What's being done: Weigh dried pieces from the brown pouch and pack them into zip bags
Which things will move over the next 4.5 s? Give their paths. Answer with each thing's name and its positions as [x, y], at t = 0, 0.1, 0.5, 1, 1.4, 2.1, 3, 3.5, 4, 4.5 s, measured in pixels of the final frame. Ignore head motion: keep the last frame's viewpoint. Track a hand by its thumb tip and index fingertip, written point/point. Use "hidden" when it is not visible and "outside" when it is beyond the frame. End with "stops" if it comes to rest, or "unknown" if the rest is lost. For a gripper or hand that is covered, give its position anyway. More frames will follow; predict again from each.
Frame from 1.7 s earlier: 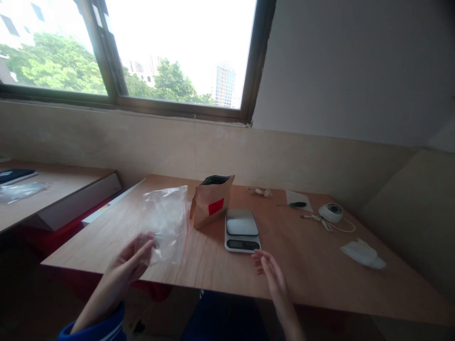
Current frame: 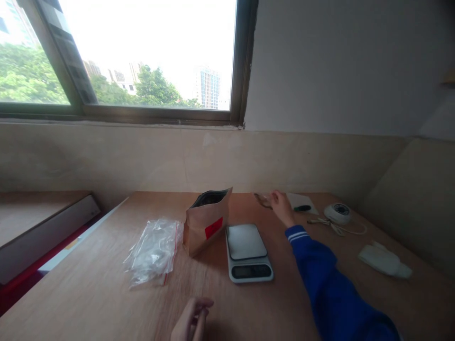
clear zip bag with red seal: [265, 201] [273, 205] [258, 295] [226, 295] [221, 307] outside [228, 270] [226, 275] [220, 274] [221, 280]
small dark dried piece: hidden hidden hidden hidden hidden hidden hidden [231, 255] [220, 188] hidden
round tan dried slice: hidden hidden hidden hidden hidden hidden hidden [223, 273] [219, 273] [218, 285]
right hand: [270, 194]/[268, 197] [283, 194]/[279, 198] [277, 263]/[270, 261] [242, 305]/[230, 302] [235, 322]/[228, 324] [299, 293]/[295, 298] [236, 262]/[229, 251] [228, 259]/[224, 249] [220, 192]/[212, 187] [232, 264]/[223, 277]

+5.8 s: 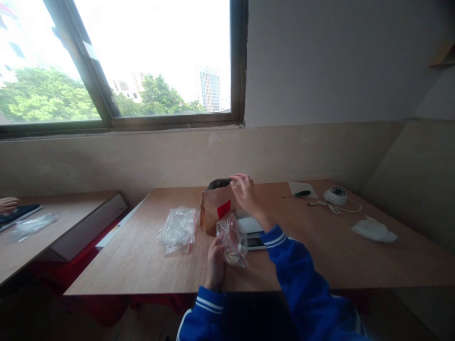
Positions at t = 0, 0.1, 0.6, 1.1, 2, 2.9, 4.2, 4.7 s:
clear zip bag with red seal: [232, 241] [232, 239] [225, 239] [227, 241] [227, 249] [223, 247] [230, 242] [237, 256]
pale and dark dried pieces: [232, 257] [232, 256] [229, 255] [230, 255] [229, 260] [219, 181] hidden hidden
left hand: [225, 245]/[226, 232] [225, 245]/[226, 231] [221, 242]/[220, 230] [222, 243]/[219, 231] [218, 243]/[217, 237] [214, 242]/[215, 239] [221, 243]/[216, 232] [224, 229]/[224, 235]
right hand: [231, 184]/[228, 181] [237, 192]/[233, 194] [231, 254]/[226, 250] [236, 261]/[232, 259] [237, 262]/[236, 257] [223, 181]/[221, 179] [230, 250]/[238, 231] [246, 244]/[244, 240]

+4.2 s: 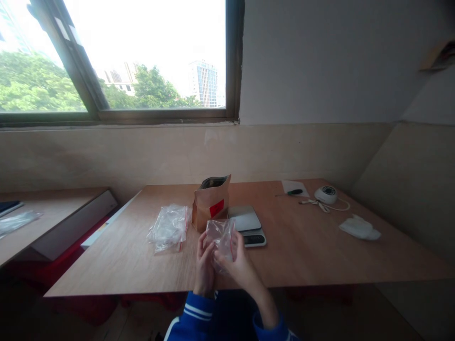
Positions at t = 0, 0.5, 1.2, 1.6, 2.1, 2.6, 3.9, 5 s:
clear zip bag with red seal: [221, 242] [228, 255] [244, 257] [163, 223] [170, 226] stops
brown paper pouch with red label: [212, 202] [212, 202] [212, 202] [212, 202] [212, 202] [212, 202] [216, 206] [219, 209]
left hand: [212, 242]/[207, 231] [215, 229]/[215, 234] [228, 259]/[224, 269] [155, 239]/[156, 242] [184, 244]/[184, 242] [212, 255]/[214, 248] [209, 223]/[200, 215] [207, 224]/[200, 213]
right hand: [221, 250]/[230, 230] [237, 244]/[235, 240] [258, 241]/[257, 236] [307, 243]/[298, 243] [316, 247]/[304, 249] [307, 251]/[300, 253] [262, 218]/[251, 221] [228, 212]/[225, 208]

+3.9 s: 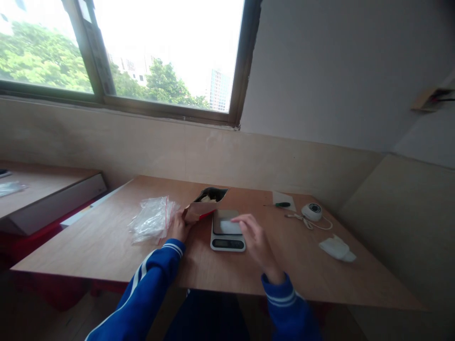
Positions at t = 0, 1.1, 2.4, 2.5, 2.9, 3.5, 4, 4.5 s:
brown paper pouch with red label: [203, 206] [205, 209] [197, 198] [197, 197] [198, 197] [202, 210] [201, 206] [203, 212]
right hand: [241, 223]/[231, 224] [212, 213]/[211, 209] [255, 241]/[251, 238] [255, 242]/[250, 238] [253, 242]/[248, 240] [218, 199]/[212, 199] [210, 201]/[210, 199] [213, 216]/[214, 212]

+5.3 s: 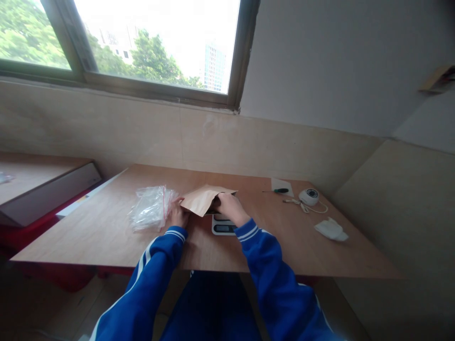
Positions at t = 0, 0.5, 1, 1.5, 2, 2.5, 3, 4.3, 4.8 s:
small tan dried piece: hidden [221, 197] [233, 205] [229, 205] stops
round dried slice with dark rim: hidden hidden hidden hidden hidden [241, 189] [222, 200] stops
right hand: [214, 204]/[215, 201] [217, 200]/[215, 192] [234, 201]/[234, 204] [225, 188]/[222, 194] [220, 209]/[223, 205] [239, 189]/[244, 190] [233, 191]/[234, 189] [219, 204]/[213, 203] [237, 201]/[236, 200]

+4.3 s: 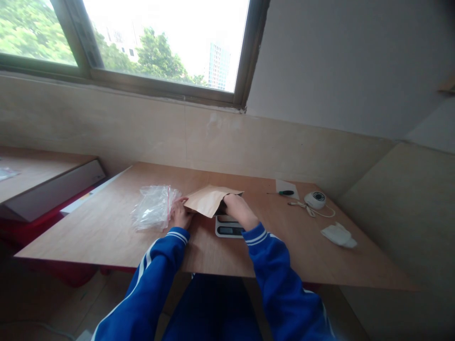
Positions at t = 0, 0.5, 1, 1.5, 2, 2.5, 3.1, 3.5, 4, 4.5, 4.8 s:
clear zip bag with red seal: [154, 207] [154, 207] [154, 207] [154, 207] [154, 207] [154, 207] [154, 207] [154, 207] [147, 210] [203, 227] [198, 224]
brown paper pouch with red label: [208, 200] [206, 193] [202, 187] [200, 186] [201, 186] [200, 186] stops
left hand: [190, 211]/[188, 200] [194, 209]/[185, 199] [196, 207]/[183, 200] [196, 207]/[183, 200] [196, 207]/[183, 200] [195, 207]/[182, 200] [196, 205]/[179, 203] [178, 209]/[170, 197] [151, 217]/[150, 213] [202, 253]/[208, 239] [205, 249]/[200, 231]
right hand: [223, 206]/[217, 204] [242, 203]/[242, 202] [227, 218]/[224, 213] [250, 215]/[246, 210] [262, 226]/[259, 224] [261, 227]/[257, 226] [260, 226]/[256, 226] [260, 226]/[256, 226] [262, 226]/[258, 224] [211, 240]/[207, 232] [213, 242]/[207, 236]

